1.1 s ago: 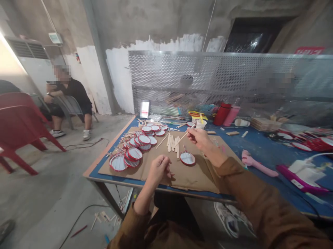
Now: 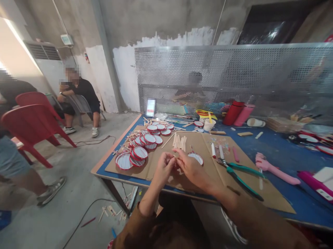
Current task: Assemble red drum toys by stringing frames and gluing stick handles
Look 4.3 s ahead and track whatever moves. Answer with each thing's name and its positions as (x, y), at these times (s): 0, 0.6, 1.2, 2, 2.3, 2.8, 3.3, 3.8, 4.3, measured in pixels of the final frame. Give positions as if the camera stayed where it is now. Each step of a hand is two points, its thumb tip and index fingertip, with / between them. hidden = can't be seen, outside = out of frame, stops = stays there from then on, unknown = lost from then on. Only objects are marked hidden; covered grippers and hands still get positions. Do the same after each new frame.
left hand: (177, 157)/(174, 159) (183, 167)/(182, 171) (183, 167)/(181, 171) (181, 165)/(180, 170) (181, 165)/(180, 169) (181, 165)/(181, 173) (180, 163)/(181, 171) (184, 169)/(184, 172) (180, 165)/(179, 169)
right hand: (176, 159)/(171, 153) (186, 171)/(181, 170) (201, 172)/(198, 180) unknown

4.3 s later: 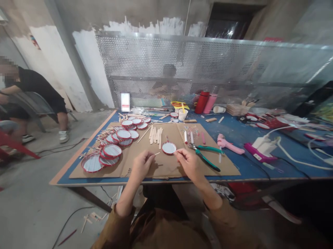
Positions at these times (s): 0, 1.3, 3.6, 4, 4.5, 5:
pink hot glue gun: (227, 145) (233, 141) (170, 165) (169, 165) (169, 168) (168, 170)
right hand: (175, 152)/(174, 156) (236, 146)/(239, 143) (169, 172)/(168, 176) (167, 174)/(167, 177) (167, 177)/(168, 178) (166, 179)/(166, 178)

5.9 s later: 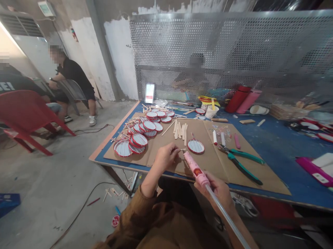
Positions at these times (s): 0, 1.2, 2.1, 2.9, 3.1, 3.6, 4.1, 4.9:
pink hot glue gun: (196, 169) (196, 170) (197, 170) (278, 158) (275, 156) (288, 163) stops
red-rimmed toy drum with handle: (196, 146) (196, 146) (196, 146) (196, 146) (196, 146) (196, 146) (194, 146) (192, 167)
right hand: (195, 181)/(193, 177) (195, 181)/(193, 176) (195, 182)/(194, 177) (277, 163)/(282, 163) (279, 159)/(280, 160) (238, 154)/(235, 156) (191, 148)/(198, 139) (189, 173)/(198, 151)

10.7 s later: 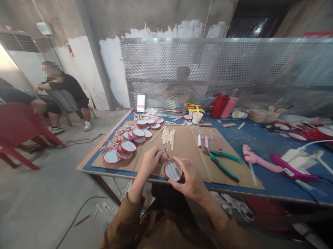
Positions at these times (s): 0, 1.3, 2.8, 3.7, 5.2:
red-rimmed toy drum with handle: (173, 170) (174, 169) (174, 170) (146, 120) (146, 120)
right hand: (172, 178)/(173, 158) (172, 177)/(175, 156) (172, 177)/(174, 157) (145, 123)/(146, 113) (180, 119)/(181, 116)

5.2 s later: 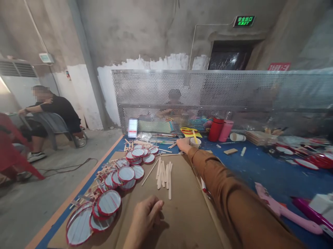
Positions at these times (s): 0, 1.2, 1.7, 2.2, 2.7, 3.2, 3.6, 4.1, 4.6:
red-rimmed drum frame: hidden (157, 191) (162, 207) (164, 211) (164, 221) (166, 229) (168, 225) (166, 219) (164, 216)
left hand: (162, 199)/(159, 214) (160, 206)/(158, 197) (161, 202)/(162, 198) (161, 205)/(162, 199) (162, 211)/(161, 203) (166, 219)/(162, 214) (168, 215)/(162, 211) (161, 207)/(157, 209) (156, 206)/(154, 205)
right hand: (176, 146)/(178, 143) (154, 216)/(157, 212) (194, 179)/(193, 176) (179, 189)/(179, 191) (160, 214)/(161, 211) (164, 204)/(165, 205) (175, 196)/(176, 200) (179, 221)/(176, 221) (167, 245)/(164, 247)

